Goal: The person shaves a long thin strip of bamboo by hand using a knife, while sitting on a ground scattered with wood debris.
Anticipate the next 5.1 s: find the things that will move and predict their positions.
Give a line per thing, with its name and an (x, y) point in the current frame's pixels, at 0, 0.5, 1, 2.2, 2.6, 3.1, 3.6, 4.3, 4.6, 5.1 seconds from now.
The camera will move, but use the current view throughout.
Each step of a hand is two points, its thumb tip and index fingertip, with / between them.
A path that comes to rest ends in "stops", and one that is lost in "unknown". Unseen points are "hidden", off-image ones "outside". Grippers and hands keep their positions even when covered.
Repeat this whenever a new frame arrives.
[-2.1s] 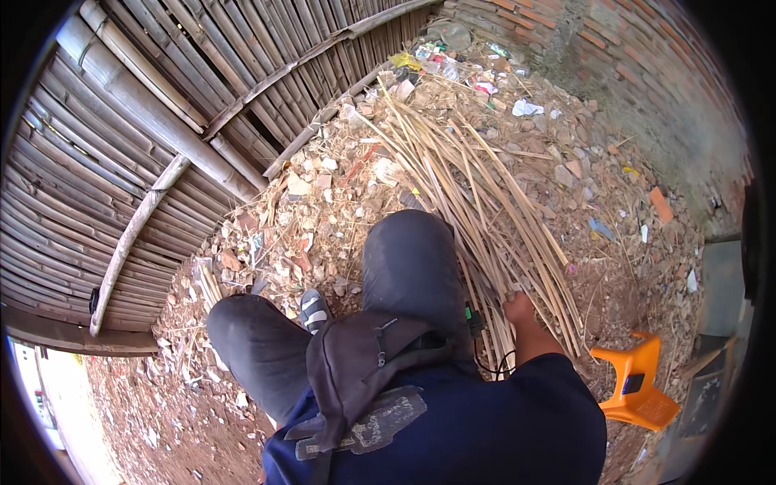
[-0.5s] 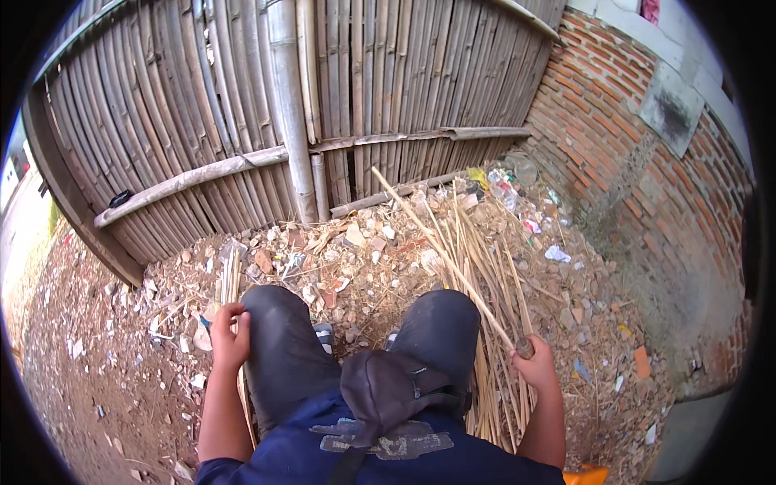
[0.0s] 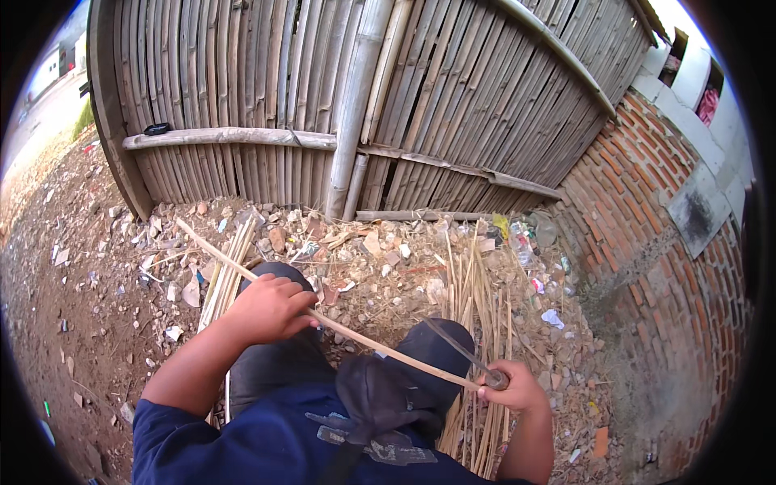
long thin bamboo strip: (325, 320) (296, 307) (289, 301) (296, 299) (293, 300) (290, 294) (289, 294) (289, 299) stops
long knife with wooden handle: (467, 353) (456, 256) (334, 256) (339, 246) (364, 243) (372, 244) (370, 247) (308, 272) (324, 247) (312, 258)
left hand: (313, 326)/(308, 305) (246, 338)/(233, 341) (244, 338)/(232, 350) (246, 331)/(232, 341) (247, 330)/(233, 340) (243, 324)/(232, 339) (242, 327)/(231, 340) (243, 338)/(227, 349) stops
right hand: (480, 391)/(482, 381) (458, 301)/(470, 292) (375, 291)/(377, 278) (370, 286)/(370, 282) (377, 283)/(380, 276) (379, 278)/(380, 273) (377, 275)/(379, 269) (355, 296)/(360, 288) stops

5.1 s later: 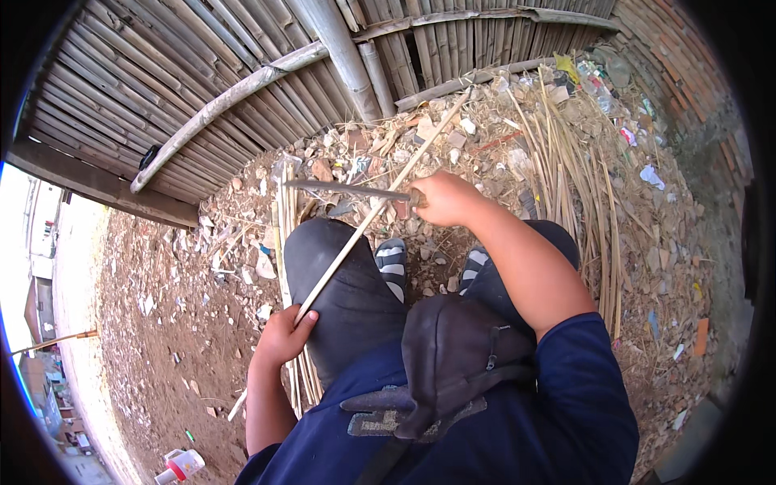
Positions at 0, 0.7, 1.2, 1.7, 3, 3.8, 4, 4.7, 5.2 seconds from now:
long knife with wooden handle: (354, 189) (358, 188) (409, 155) (357, 182) (392, 158) (370, 192) (363, 169) (352, 190) (345, 200)
right hand: (424, 211)/(427, 202) (420, 214)/(421, 205) (433, 190)/(437, 183) (419, 212)/(421, 202) (430, 198)/(432, 186) (434, 210)/(434, 197) (423, 206)/(422, 193) (421, 211)/(421, 204) (415, 211)/(417, 204)

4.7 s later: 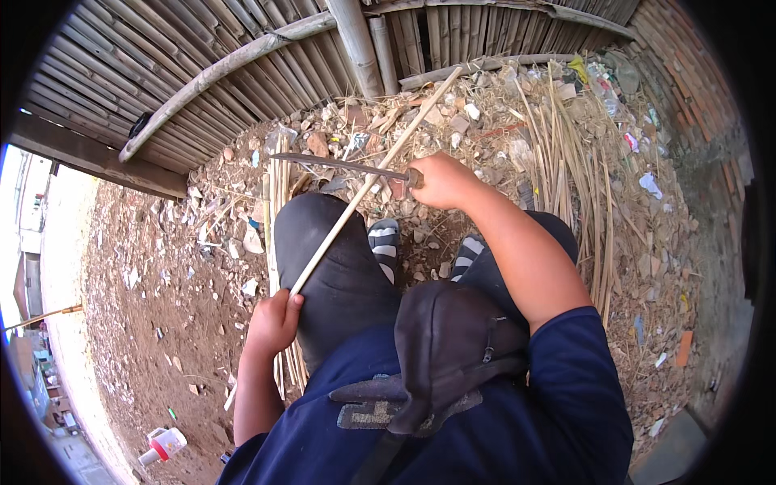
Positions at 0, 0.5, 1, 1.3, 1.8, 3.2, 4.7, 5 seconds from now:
long knife with wooden handle: (347, 166) (339, 176) (340, 188) (403, 140) (366, 139) (347, 172) (373, 122) (429, 128)
right hand: (418, 192)/(418, 185) (412, 192)/(413, 185) (421, 188)/(420, 180) (430, 174)/(433, 167) (427, 181)/(428, 170) (422, 185)/(427, 180) (430, 169)/(429, 158) (441, 168)/(441, 160)

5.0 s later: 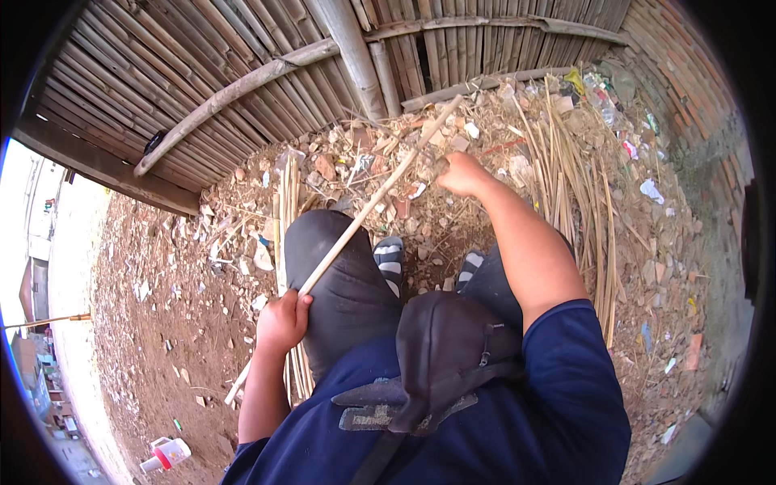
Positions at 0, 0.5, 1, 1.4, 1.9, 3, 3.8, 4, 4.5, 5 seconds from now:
long thin bamboo strip: (339, 245) (339, 241) (342, 230) (338, 239) (333, 241) (335, 245) (334, 249) (342, 240) (340, 236) (337, 243)
long knife with wooden handle: (423, 148) (426, 137) (363, 175) (346, 195) (391, 139) (355, 180) (367, 159) (365, 162) (383, 150) (401, 141)
right hand: (436, 185)/(436, 178) (445, 171)/(446, 166) (432, 194)/(430, 188) (424, 203)/(422, 197) (437, 179)/(442, 168) (418, 203)/(424, 190) (422, 194)/(426, 187) (423, 193)/(427, 186) (425, 186)/(427, 181) (430, 183)/(433, 177)

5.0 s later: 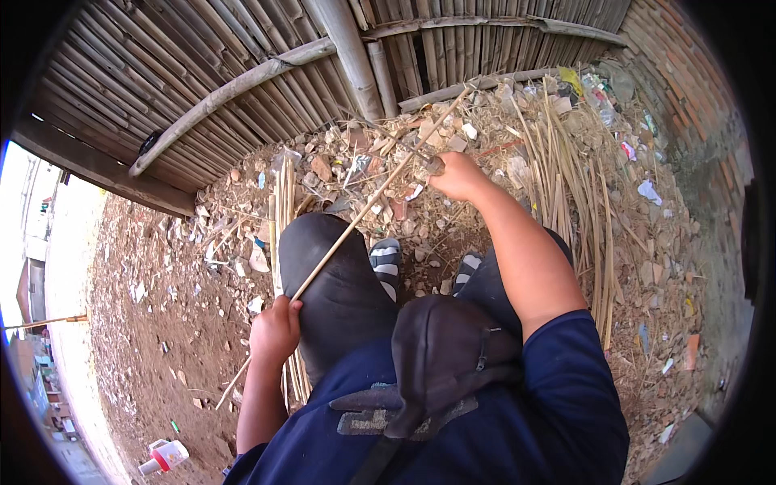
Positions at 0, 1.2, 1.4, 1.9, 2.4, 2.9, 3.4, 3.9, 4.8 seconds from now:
long thin bamboo strip: (336, 245) (337, 240) (338, 239) (340, 237) (338, 237) (338, 235) (335, 230) stops
long knife with wooden handle: (401, 143) (378, 156) (360, 170) (345, 194) (354, 179) (351, 189) (344, 196) (350, 178) (354, 175)
right hand: (430, 185)/(433, 180) (424, 194)/(426, 186) (422, 196)/(425, 191) (414, 208)/(416, 202) (418, 202)/(421, 195) (420, 203)/(421, 196) (414, 210)/(415, 203) (418, 202)/(417, 194) (418, 201)/(417, 195)

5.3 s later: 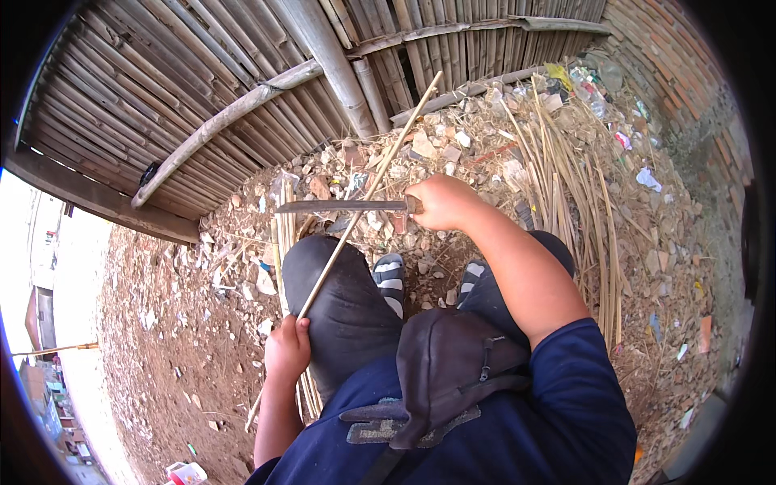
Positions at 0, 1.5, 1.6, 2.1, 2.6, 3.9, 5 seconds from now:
long thin bamboo strip: (338, 249) (328, 260) (318, 267) (317, 259) (305, 267) (331, 255) (336, 257)
long knife with wooden handle: (349, 205) (351, 204) (442, 147) (375, 154) (445, 94) (344, 191) (370, 172)
left hand: (305, 318)/(297, 330) (279, 351)/(276, 359) (271, 360)/(268, 367) (274, 368)/(272, 378) (272, 371)/(270, 380) (297, 335)/(287, 351) (304, 325)/(296, 339)
right hand: (420, 218)/(420, 207) (430, 198)/(433, 189) (448, 176)/(455, 169) (433, 189)/(440, 183) (456, 151)/(467, 144) (414, 211)/(412, 203) (419, 206)/(424, 200)

